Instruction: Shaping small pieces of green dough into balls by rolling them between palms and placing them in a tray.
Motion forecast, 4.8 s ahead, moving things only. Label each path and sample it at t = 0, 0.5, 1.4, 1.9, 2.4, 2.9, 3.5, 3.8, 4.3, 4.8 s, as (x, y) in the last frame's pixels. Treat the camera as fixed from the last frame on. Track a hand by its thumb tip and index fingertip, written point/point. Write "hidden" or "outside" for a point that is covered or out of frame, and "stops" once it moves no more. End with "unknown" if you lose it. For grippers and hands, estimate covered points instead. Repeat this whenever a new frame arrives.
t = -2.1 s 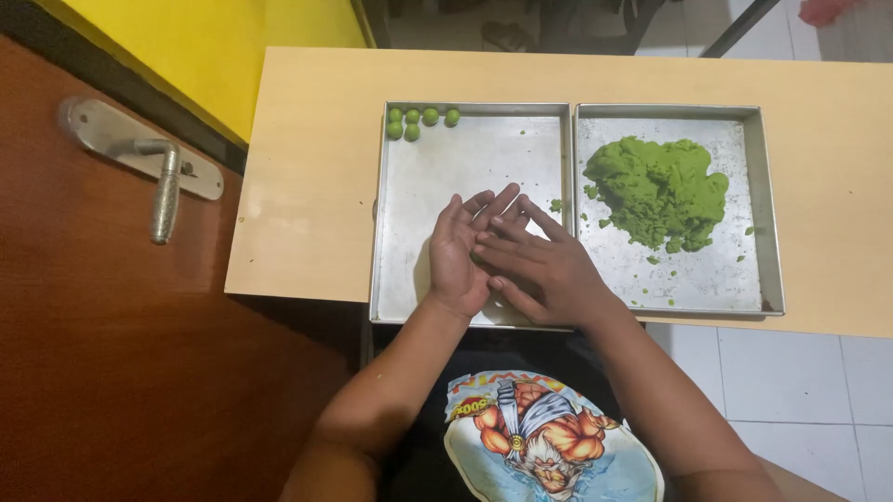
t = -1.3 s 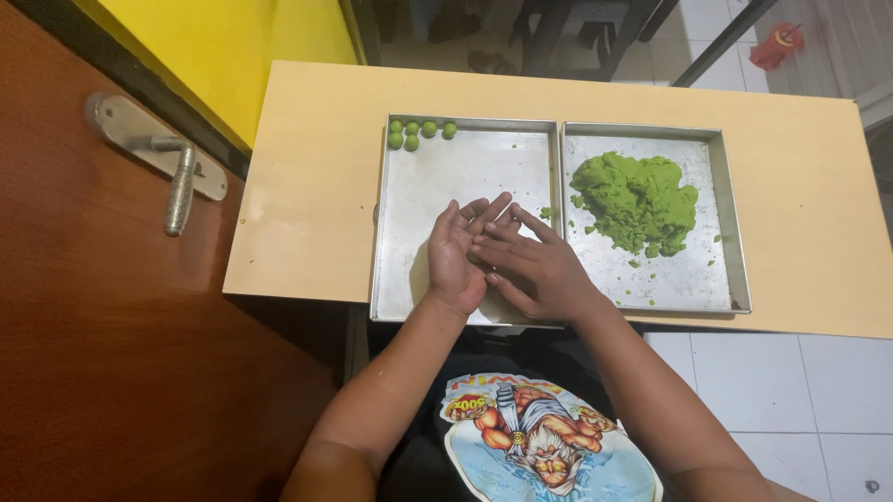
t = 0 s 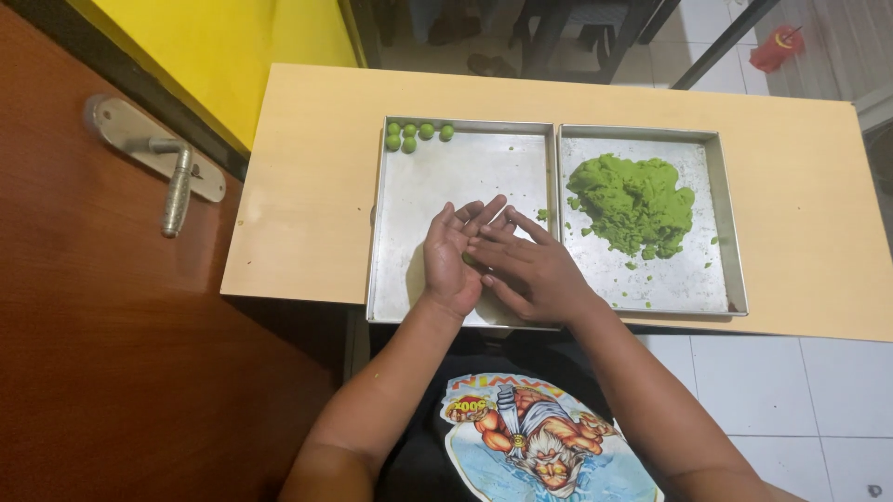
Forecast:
right hand: (480, 277)/(465, 253) (481, 279)/(467, 256) (481, 277)/(466, 252) (482, 274)/(466, 251) (475, 296)/(460, 261) (476, 288)/(464, 252) (478, 297)/(463, 271) (475, 299)/(457, 270) (481, 280)/(472, 249) (483, 277)/(473, 243)

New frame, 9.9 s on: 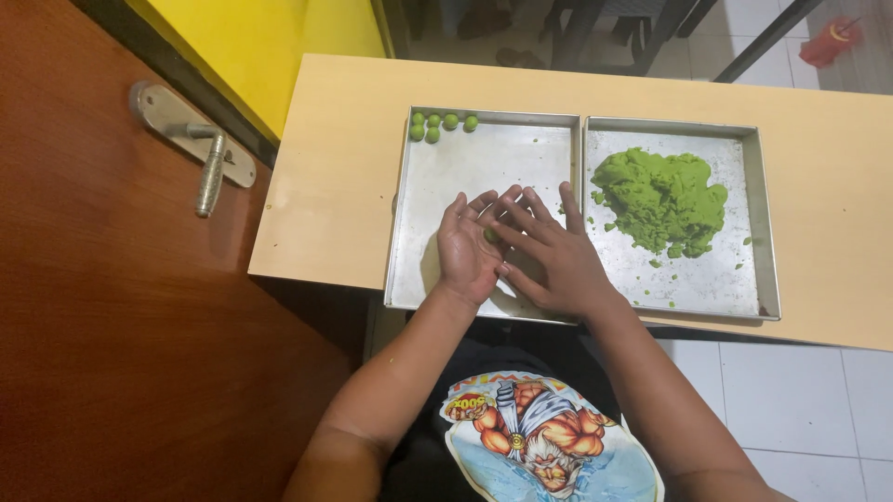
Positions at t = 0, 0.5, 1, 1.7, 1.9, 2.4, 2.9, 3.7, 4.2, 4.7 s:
small green dough ball: (491, 236) hidden hidden hidden (496, 240) (476, 250) (490, 237) (486, 254) (487, 245) (487, 235)
left hand: (458, 195)/(489, 199) (472, 194)/(528, 195) (432, 197)/(485, 180) (426, 196)/(482, 182) (431, 196)/(496, 181) (431, 199)/(480, 189) (424, 201)/(492, 186) (427, 199)/(485, 186) (438, 196)/(494, 190) (436, 196)/(493, 189)
right hand: (494, 269)/(488, 225) (497, 279)/(483, 236) (502, 292)/(481, 264) (497, 310)/(474, 262) (503, 283)/(494, 226) (496, 305)/(475, 261) (508, 271)/(494, 222) (507, 300)/(484, 264) (495, 300)/(475, 252) (495, 277)/(483, 226)

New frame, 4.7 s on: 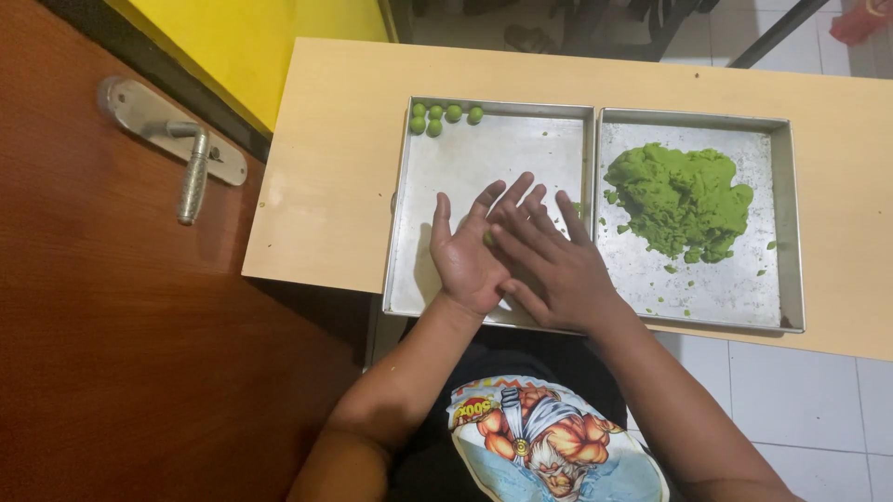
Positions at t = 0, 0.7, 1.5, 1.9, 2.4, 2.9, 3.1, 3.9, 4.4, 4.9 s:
small green dough ball: (490, 238) (498, 241) (494, 242) (502, 249) (487, 258) hidden hidden hidden (496, 190) (454, 126)
left hand: (435, 195)/(496, 188) (430, 195)/(490, 183) (430, 193)/(499, 183) (438, 194)/(511, 182) (429, 193)/(492, 182) (431, 196)/(497, 182) (433, 195)/(499, 183) (526, 239)/(522, 220) (495, 209)/(495, 180) (452, 131)/(454, 121)
right hand: (497, 283)/(485, 228) (520, 269)/(500, 232) (505, 270)/(490, 232) (515, 270)/(496, 231) (499, 306)/(475, 271) (506, 280)/(488, 250) (506, 278)/(493, 259) (521, 256)/(532, 219) (516, 248)/(538, 199) (523, 241)/(537, 209)

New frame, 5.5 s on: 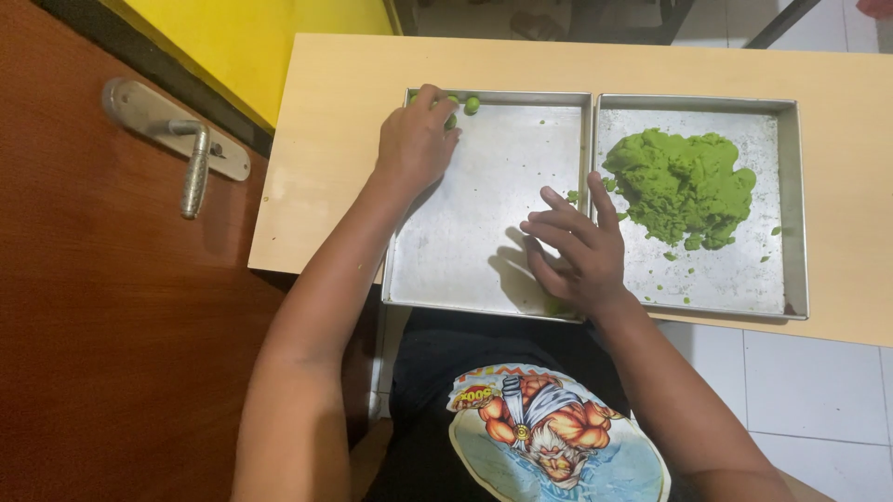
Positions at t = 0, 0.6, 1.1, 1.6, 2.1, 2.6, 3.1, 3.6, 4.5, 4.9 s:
small green dough piece: hidden hidden hidden hidden (724, 237) (655, 208) (582, 177) (561, 184) (686, 149) (720, 151)
green dough scrap: (572, 197) (572, 197) (572, 197) (572, 197) (572, 197) (572, 197) (563, 187) (550, 189) (581, 207) (615, 217)
left hand: (455, 132)/(452, 111) (561, 214)/(564, 191) (553, 210)/(556, 197) (551, 210)/(554, 198) (548, 211)/(551, 199) (545, 207)/(550, 197) (557, 211)/(553, 188) (554, 203)/(552, 179) (589, 218)/(586, 201) (608, 203)/(610, 175)
right hand: (533, 234)/(526, 228) (651, 168)/(684, 127) (673, 223)/(717, 172) (707, 225)/(714, 209) (704, 224)/(720, 216) (753, 180)/(742, 178) (566, 183)/(577, 169) (565, 192)/(560, 173) (681, 149)/(689, 140) (710, 141)/(718, 138)

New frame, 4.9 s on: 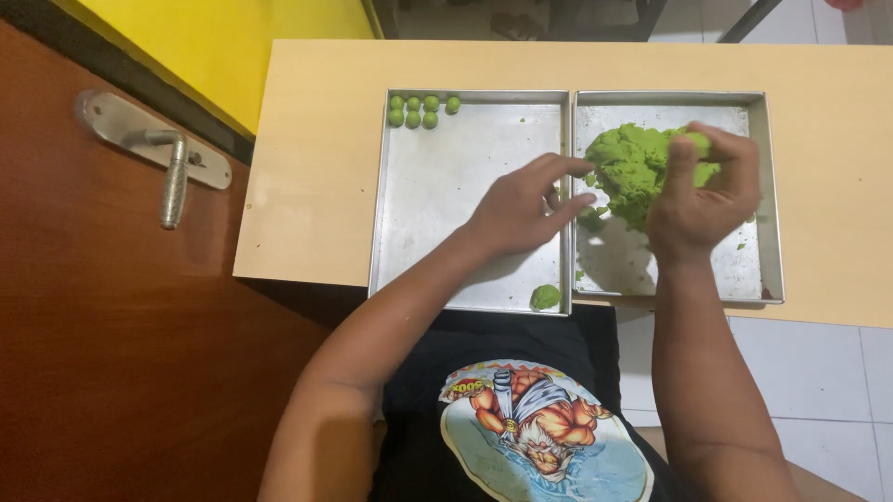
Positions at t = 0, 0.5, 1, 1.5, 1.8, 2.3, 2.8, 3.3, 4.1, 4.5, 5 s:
small green dough piece: (695, 145) hidden hidden hidden hidden (475, 165) (474, 167) (467, 176) hidden hidden hidden
left hand: (590, 199)/(591, 171) (447, 121)/(509, 117) (442, 124)/(511, 114) (390, 123)/(463, 81) (422, 119)/(502, 90) (391, 120)/(471, 78) (399, 117)/(479, 81) (398, 120)/(469, 82) (449, 119)/(532, 111) (425, 123)/(502, 99) (409, 123)/(481, 93)
right hand: (685, 136)/(692, 133) (476, 203)/(462, 172) (487, 188)/(477, 140) (485, 213)/(468, 161) (488, 190)/(486, 133) (490, 209)/(473, 162) (492, 200)/(473, 161) (494, 209)/(469, 180) (487, 204)/(475, 151) (480, 229)/(458, 189) (477, 234)/(453, 200)

